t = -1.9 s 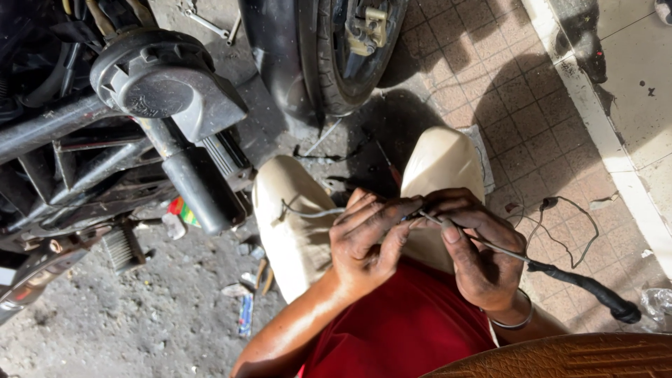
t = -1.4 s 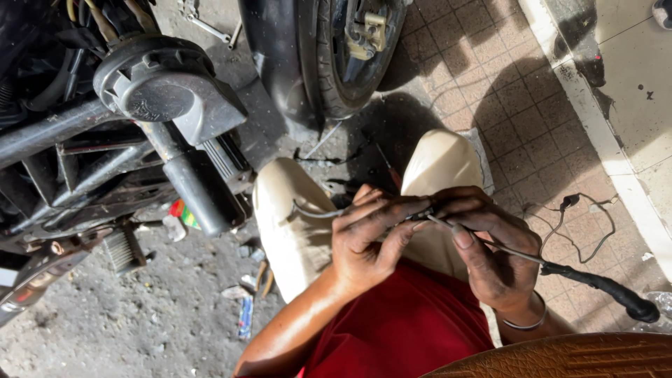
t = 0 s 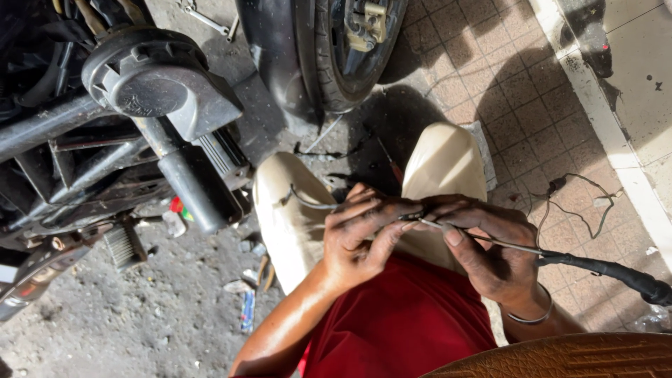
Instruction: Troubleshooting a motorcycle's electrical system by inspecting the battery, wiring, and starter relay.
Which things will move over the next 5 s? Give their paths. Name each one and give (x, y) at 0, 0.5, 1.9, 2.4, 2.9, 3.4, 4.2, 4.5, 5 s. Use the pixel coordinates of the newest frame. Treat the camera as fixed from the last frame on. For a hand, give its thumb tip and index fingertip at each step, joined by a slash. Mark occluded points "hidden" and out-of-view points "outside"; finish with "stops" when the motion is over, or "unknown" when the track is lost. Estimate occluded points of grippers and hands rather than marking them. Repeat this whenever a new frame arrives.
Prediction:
black taped wiring harness: (578, 261) (576, 271) (569, 283) (562, 289) (565, 292) (568, 294) (585, 278) stops
short grey wire with connector: (323, 207) (325, 211) (326, 218) (322, 221) (320, 223) (323, 224) (326, 225) (329, 227) (332, 228)
left hand: (405, 227)/(415, 211) (415, 231)/(422, 219) (409, 233)/(421, 219) (407, 233)/(416, 220) (398, 237)/(410, 218) (399, 238)/(412, 217) (410, 241)/(419, 227) (411, 242)/(421, 226) (413, 235)/(422, 220)

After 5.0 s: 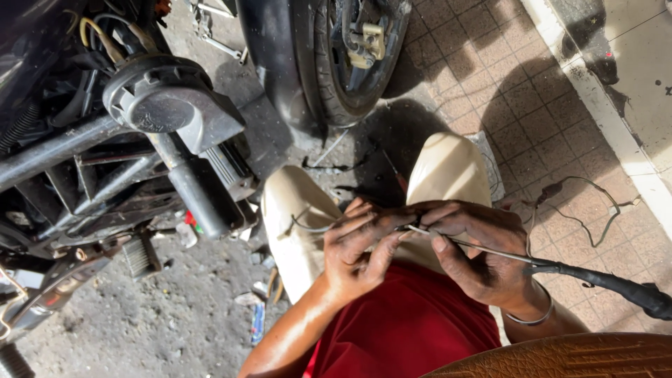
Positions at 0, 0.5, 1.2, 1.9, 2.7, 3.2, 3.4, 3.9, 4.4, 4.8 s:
black taped wiring harness: (567, 270) (576, 259) (586, 226) hidden hidden hidden hidden hidden hidden hidden
short grey wire with connector: (323, 229) (333, 222) (342, 211) (440, 162) (487, 141) (476, 157) (477, 166) (450, 154) (432, 165) (413, 176)
small black switch: hidden hidden hidden hidden hidden hidden (381, 173) (418, 156) (409, 167) (393, 182)
left hand: (399, 234)/(409, 220) (405, 233)/(415, 218) (422, 222)/(428, 217) (455, 167)/(456, 152) (491, 130)/(494, 118) (381, 183)/(374, 172) (383, 177)/(377, 169) (423, 167)/(416, 153) (408, 177)/(409, 160) (395, 192)/(397, 172)
right hand: (432, 236)/(423, 229) (441, 237)/(424, 228) (457, 219)/(446, 230) (517, 190)/(514, 195) (485, 154)/(483, 148) (479, 163)/(475, 164) (478, 168)/(476, 169) (457, 150)/(458, 146) (443, 170)/(437, 161) (420, 178)/(422, 172)

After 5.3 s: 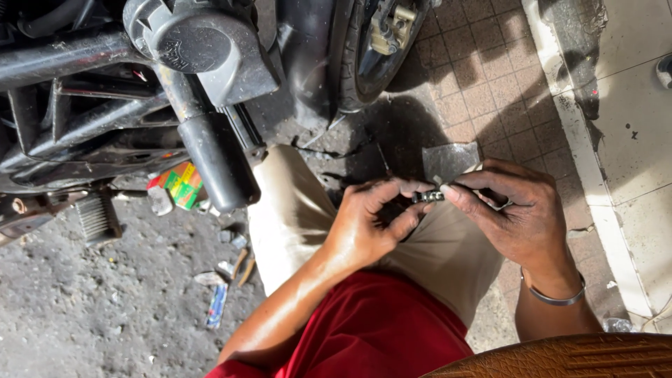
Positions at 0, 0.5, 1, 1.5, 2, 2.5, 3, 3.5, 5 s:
short grey wire with connector: (445, 189) (448, 197) (451, 184) (445, 184) (439, 185) (437, 211) (430, 202) (429, 210) (425, 200)
small black switch: (423, 196) (424, 206) (423, 209) (423, 207) (421, 208) (416, 221) (414, 226) (412, 228) (416, 234)
left hand: (425, 207)/(429, 189) (430, 217)/(430, 203) (421, 222)/(427, 204) (416, 209)/(420, 207) (411, 210)/(417, 206) (419, 233)/(424, 214) (415, 239)/(419, 217) (414, 247)/(415, 223) (419, 253)/(420, 235)
right hand: (449, 192)/(450, 189) (452, 203)/(448, 198) (444, 203)/(447, 204) (436, 204)/(438, 206) (432, 206)/(439, 216) (437, 221)/(441, 224) (435, 229)/(434, 224) (433, 224)/(433, 231) (442, 235)/(443, 238)

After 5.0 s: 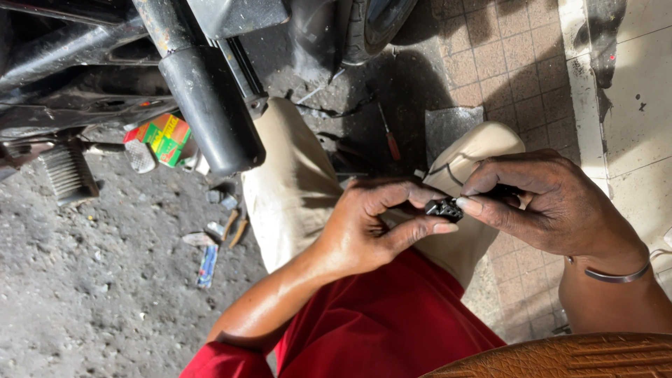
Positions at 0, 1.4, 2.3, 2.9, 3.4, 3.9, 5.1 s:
short grey wire with connector: (452, 170) (441, 181) (484, 147) (498, 132) (503, 143) (461, 166) (390, 170)
small black switch: (443, 209) (431, 206) (437, 207) (438, 208) (435, 221) (427, 210) (439, 211)
left hand: (446, 230)/(447, 210) (429, 224)/(428, 200) (428, 219)/(433, 198) (429, 215)/(439, 199) (425, 223)/(439, 211) (411, 209)/(424, 199) (438, 218)/(429, 219)
right hand: (468, 210)/(468, 213) (451, 207)/(453, 213) (466, 222)/(454, 196) (459, 213)/(459, 204) (453, 219)/(454, 215) (449, 222)/(454, 202) (437, 229)/(450, 204)

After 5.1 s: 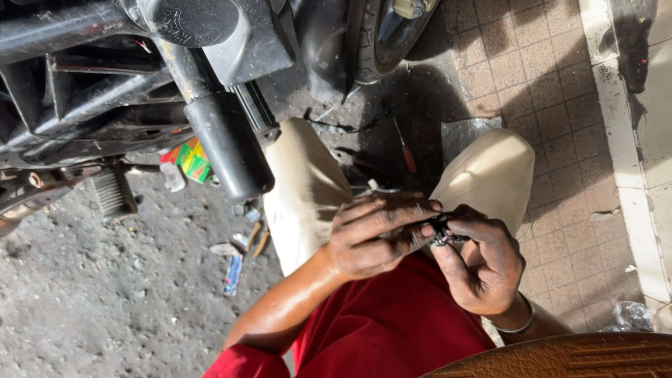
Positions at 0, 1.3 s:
short grey wire with connector: (393, 191) (428, 191)
small black switch: (440, 230) (425, 234)
left hand: (434, 240)/(426, 240) (409, 244)/(415, 235)
right hand: (442, 247)/(455, 222) (445, 253)/(445, 232)

